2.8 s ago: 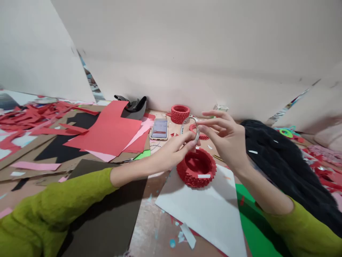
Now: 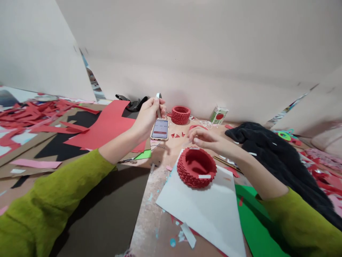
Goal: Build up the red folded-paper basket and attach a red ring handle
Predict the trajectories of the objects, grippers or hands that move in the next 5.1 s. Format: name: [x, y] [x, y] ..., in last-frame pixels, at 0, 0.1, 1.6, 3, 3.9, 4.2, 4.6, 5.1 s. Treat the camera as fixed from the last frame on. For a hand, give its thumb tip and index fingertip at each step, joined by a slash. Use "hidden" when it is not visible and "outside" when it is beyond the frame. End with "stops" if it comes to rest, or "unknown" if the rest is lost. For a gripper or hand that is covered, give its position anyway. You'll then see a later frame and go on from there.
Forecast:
thin white tape roll: [159, 105] [158, 106] [174, 137] [177, 135] [169, 119] [191, 131] [204, 154] [206, 157]
left hand: [160, 98]/[165, 104] [159, 99]/[164, 104] [184, 161]/[181, 144] [191, 152]/[191, 138] [176, 116]/[174, 126] [195, 137]/[196, 144] [201, 170]/[200, 175] [207, 174]/[210, 172]
right hand: [194, 140]/[193, 143] [188, 148]/[190, 150] [181, 154]/[184, 155] [184, 137]/[180, 137] [238, 127]/[237, 129] [222, 155]/[219, 156] [215, 156]/[217, 158] [215, 156]/[217, 159]

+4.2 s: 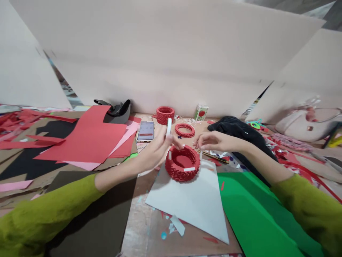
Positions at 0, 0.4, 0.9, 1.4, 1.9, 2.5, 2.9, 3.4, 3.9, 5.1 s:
thin white tape roll: [169, 131] [184, 151] [186, 153] [185, 153] [186, 153] [185, 154] [181, 139] [161, 142] stops
left hand: [174, 135]/[177, 142] [184, 165]/[184, 170] [189, 168]/[193, 166] [189, 168]/[187, 169] [190, 168]/[187, 170] [190, 169]/[190, 168] [183, 153]/[188, 152] [166, 148]/[167, 151] [172, 174]/[177, 135] [174, 176]/[177, 135]
right hand: [201, 149]/[199, 150] [196, 151]/[198, 153] [195, 151]/[198, 153] [194, 152]/[195, 154] [195, 151]/[195, 155] [190, 150]/[187, 144] [190, 145]/[187, 145] [175, 145]/[176, 148] stops

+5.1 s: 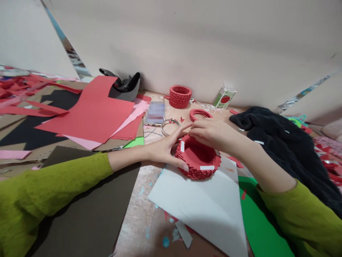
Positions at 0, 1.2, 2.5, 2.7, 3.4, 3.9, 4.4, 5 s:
large red folded-paper basket: [198, 158] [197, 158] [197, 157] [197, 157] [193, 161] [194, 153] stops
left hand: [186, 173]/[195, 122] [186, 173]/[196, 122] [186, 172]/[196, 123] [187, 173]/[196, 122] [178, 153]/[196, 129] [180, 175]/[192, 125] [183, 172]/[191, 124] [184, 171]/[190, 123]
right hand: [194, 133]/[189, 137] [193, 134]/[190, 137] [194, 133]/[194, 138] [201, 127]/[201, 132] [260, 106]/[251, 101] [259, 107]/[252, 108] [195, 132]/[184, 133] [211, 135]/[197, 134]

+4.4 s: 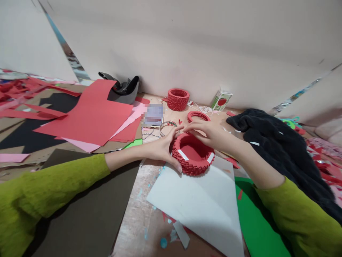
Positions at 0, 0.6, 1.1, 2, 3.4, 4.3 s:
left hand: [180, 173]/[188, 126] [181, 172]/[187, 126] [182, 173]/[191, 131] [185, 172]/[192, 135] stops
right hand: [193, 134]/[182, 135] [207, 136]/[194, 136] [194, 133]/[191, 134] [194, 132]/[191, 135] [190, 136]/[192, 134] [193, 134]/[190, 138]

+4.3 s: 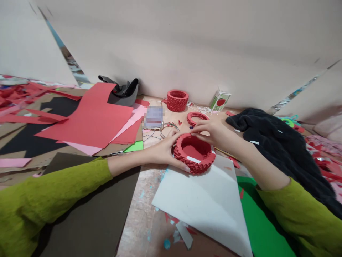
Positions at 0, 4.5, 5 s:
right hand: [193, 135]/[190, 139] [201, 137]/[203, 139] [200, 136]/[201, 139]

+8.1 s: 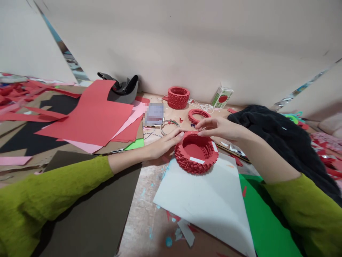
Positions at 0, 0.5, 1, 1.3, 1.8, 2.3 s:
right hand: [199, 135]/[197, 130] [202, 134]/[196, 127] [198, 133]/[193, 128] [199, 131]/[197, 133] [198, 134]/[195, 137] [196, 133]/[192, 137]

